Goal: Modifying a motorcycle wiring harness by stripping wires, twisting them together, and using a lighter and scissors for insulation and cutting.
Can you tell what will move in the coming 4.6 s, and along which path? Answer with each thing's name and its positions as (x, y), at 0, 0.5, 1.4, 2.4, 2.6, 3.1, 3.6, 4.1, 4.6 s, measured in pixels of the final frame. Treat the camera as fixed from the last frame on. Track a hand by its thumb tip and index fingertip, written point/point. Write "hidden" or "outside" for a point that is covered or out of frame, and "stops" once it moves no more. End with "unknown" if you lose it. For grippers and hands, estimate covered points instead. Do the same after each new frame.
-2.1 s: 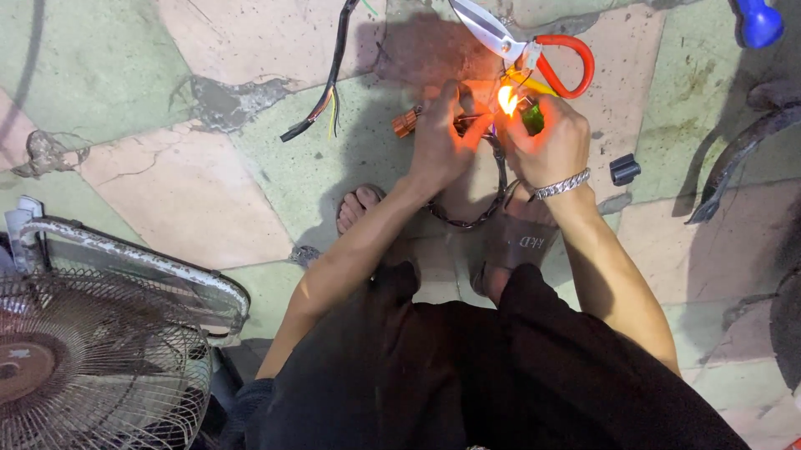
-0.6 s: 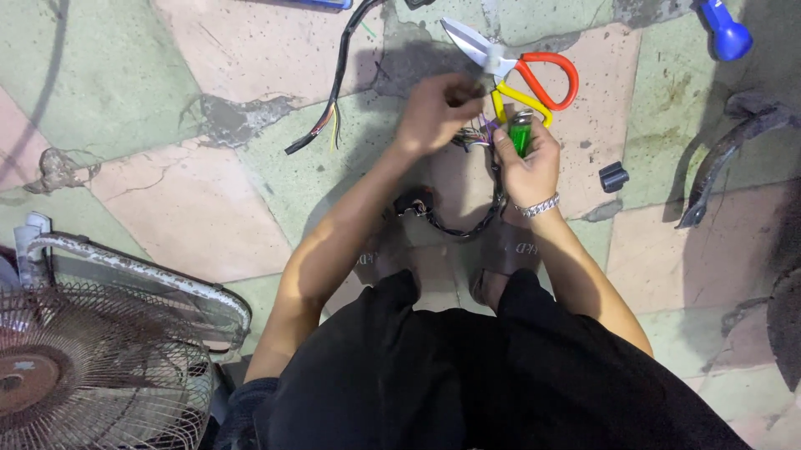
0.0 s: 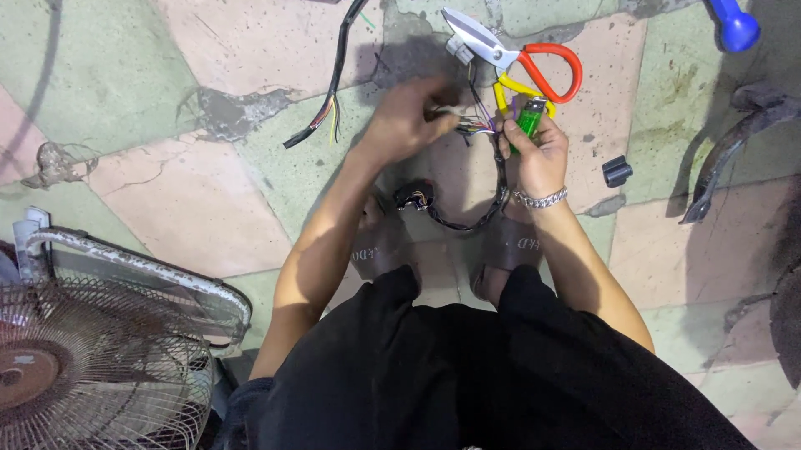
green lighter: (528, 121) (591, 107) (606, 108) stops
scissors with red and yellow handles: (506, 60) (506, 60) (540, 155) (518, 165) (519, 166) (520, 165) (519, 167) (533, 159) (503, 131)
black wiring harness with orange and white connectors: (497, 148) (503, 133) (498, 151) (497, 169) (499, 171) (498, 170) (497, 171) (499, 161) (484, 145)
left hand: (458, 118)/(457, 84) (458, 111)/(457, 97) (446, 120)/(440, 117) (452, 123)/(450, 111) (452, 123)/(449, 112) (449, 122)/(447, 111) (450, 125)/(447, 113) (453, 124)/(448, 112) (472, 144)/(454, 113)
right hand: (509, 124)/(512, 112) (570, 116)/(611, 79) (525, 174)/(548, 132) (519, 178)/(535, 145) (520, 178)/(537, 145) (525, 179)/(536, 146) (527, 177)/(533, 149) (517, 171)/(536, 143) (478, 149)/(498, 125)

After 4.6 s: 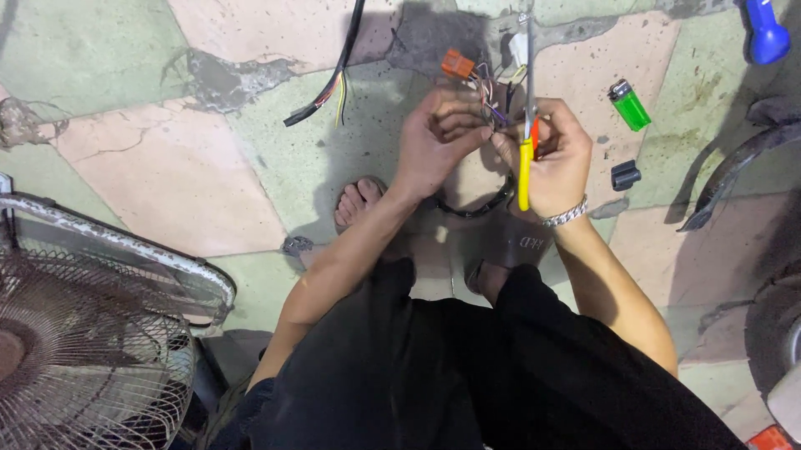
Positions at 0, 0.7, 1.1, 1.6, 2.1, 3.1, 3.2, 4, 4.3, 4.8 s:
scissors with red and yellow handles: (529, 122) (532, 113) (559, 135) (549, 138) (545, 132) (502, 129) (495, 128) (484, 134) (477, 143) (522, 120)
black wiring harness with orange and white connectors: (503, 135) (492, 155) (504, 182) (496, 182) (492, 185) (481, 161) (479, 160) (464, 167) (460, 172) (489, 161)
left hand: (490, 133)/(473, 98) (482, 136)/(472, 124) (382, 74)/(383, 41) (492, 148)/(492, 150) (489, 156)/(490, 149) (466, 145)/(462, 143) (466, 148)/(465, 149) (449, 138)/(457, 141) (438, 138)/(437, 139) (409, 135)/(404, 130)
right hand: (497, 139)/(521, 116) (493, 137)/(513, 120) (526, 162)/(536, 134) (509, 161)/(526, 139) (505, 155)/(519, 135) (475, 148)/(498, 123) (475, 145)/(496, 123) (472, 154)/(486, 124) (462, 157)/(478, 131) (493, 138)/(519, 111)

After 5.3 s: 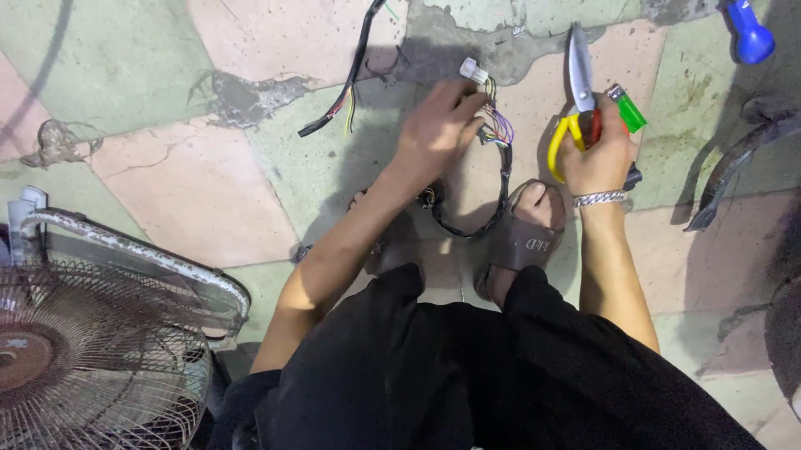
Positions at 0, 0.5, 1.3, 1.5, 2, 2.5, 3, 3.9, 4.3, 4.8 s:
scissors with red and yellow handles: (583, 104) (570, 103) (570, 103) (570, 103) (570, 103) (570, 103) (570, 103) (570, 103) (566, 106) (530, 201)
black wiring harness with orange and white connectors: (504, 150) (498, 149) (498, 170) (497, 169) (485, 166) (484, 164) (484, 167) (492, 167) stops
left hand: (476, 117)/(480, 99) (490, 122)/(488, 113) (429, 155)/(423, 144) (435, 163)/(428, 153) (421, 157)/(415, 159) (430, 116)/(421, 134) (463, 132)/(441, 149) (475, 132)/(474, 130) (484, 134)/(481, 130) (480, 128)/(478, 127)
right hand: (571, 135)/(598, 96) (490, 135)/(497, 128) (500, 145)/(510, 149) (496, 150)/(501, 153) (493, 152)/(492, 151) (493, 155)/(492, 152) (495, 152)/(493, 149) (514, 135)/(507, 144) (558, 148)/(587, 118) (493, 224)/(508, 199)

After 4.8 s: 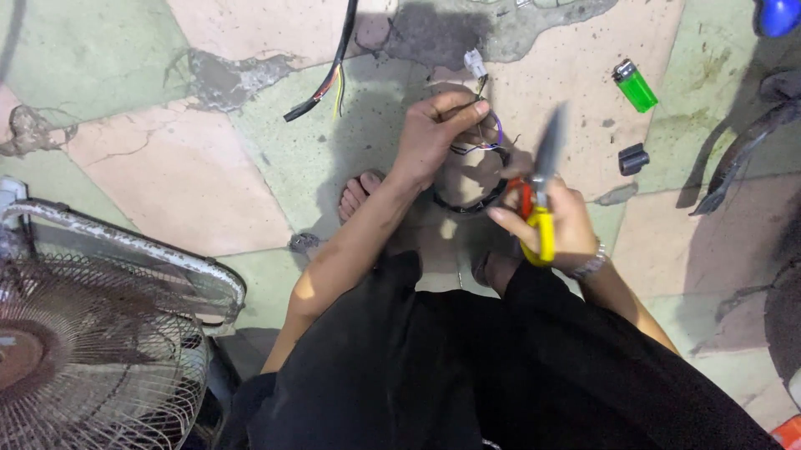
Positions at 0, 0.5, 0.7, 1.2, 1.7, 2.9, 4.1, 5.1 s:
scissors with red and yellow handles: (539, 188) (526, 160) (526, 160) (531, 160) (533, 162) (534, 163) (542, 106) (528, 109)
black wiring harness with orange and white connectors: (503, 154) (498, 153) (498, 153) (505, 157) (504, 155) (500, 152) (489, 141) (492, 161)
left hand: (486, 108)/(484, 106) (480, 105)/(483, 105) (481, 103)/(485, 104) (481, 106)/(486, 107) (478, 110)/(481, 104) (473, 119)/(456, 90) (481, 119)/(461, 94) (478, 130)/(470, 108)
right hand: (498, 212)/(515, 186) (502, 163)/(535, 147) (504, 164)/(535, 145) (517, 165)/(538, 147) (524, 168)/(540, 150) (536, 171)/(548, 146) (490, 129)/(521, 106) (489, 130)/(515, 102)

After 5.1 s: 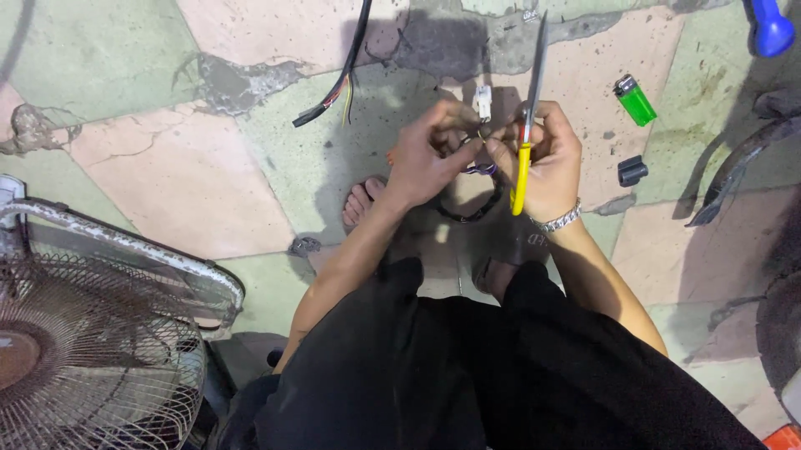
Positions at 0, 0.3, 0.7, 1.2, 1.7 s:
scissors with red and yellow handles: (527, 124) (521, 130) (490, 148) (493, 150) (513, 136)
black wiring harness with orange and white connectors: (492, 171) (493, 175) (471, 174) (466, 179) (460, 184)
left hand: (480, 142)/(473, 121) (479, 153)/(473, 136) (469, 163)/(454, 146) (467, 181)/(455, 158) (455, 203)/(446, 176)
right hand: (489, 142)/(515, 116) (484, 152)/(511, 122) (488, 145)/(496, 126) (483, 142)/(497, 129) (494, 137)/(521, 116)

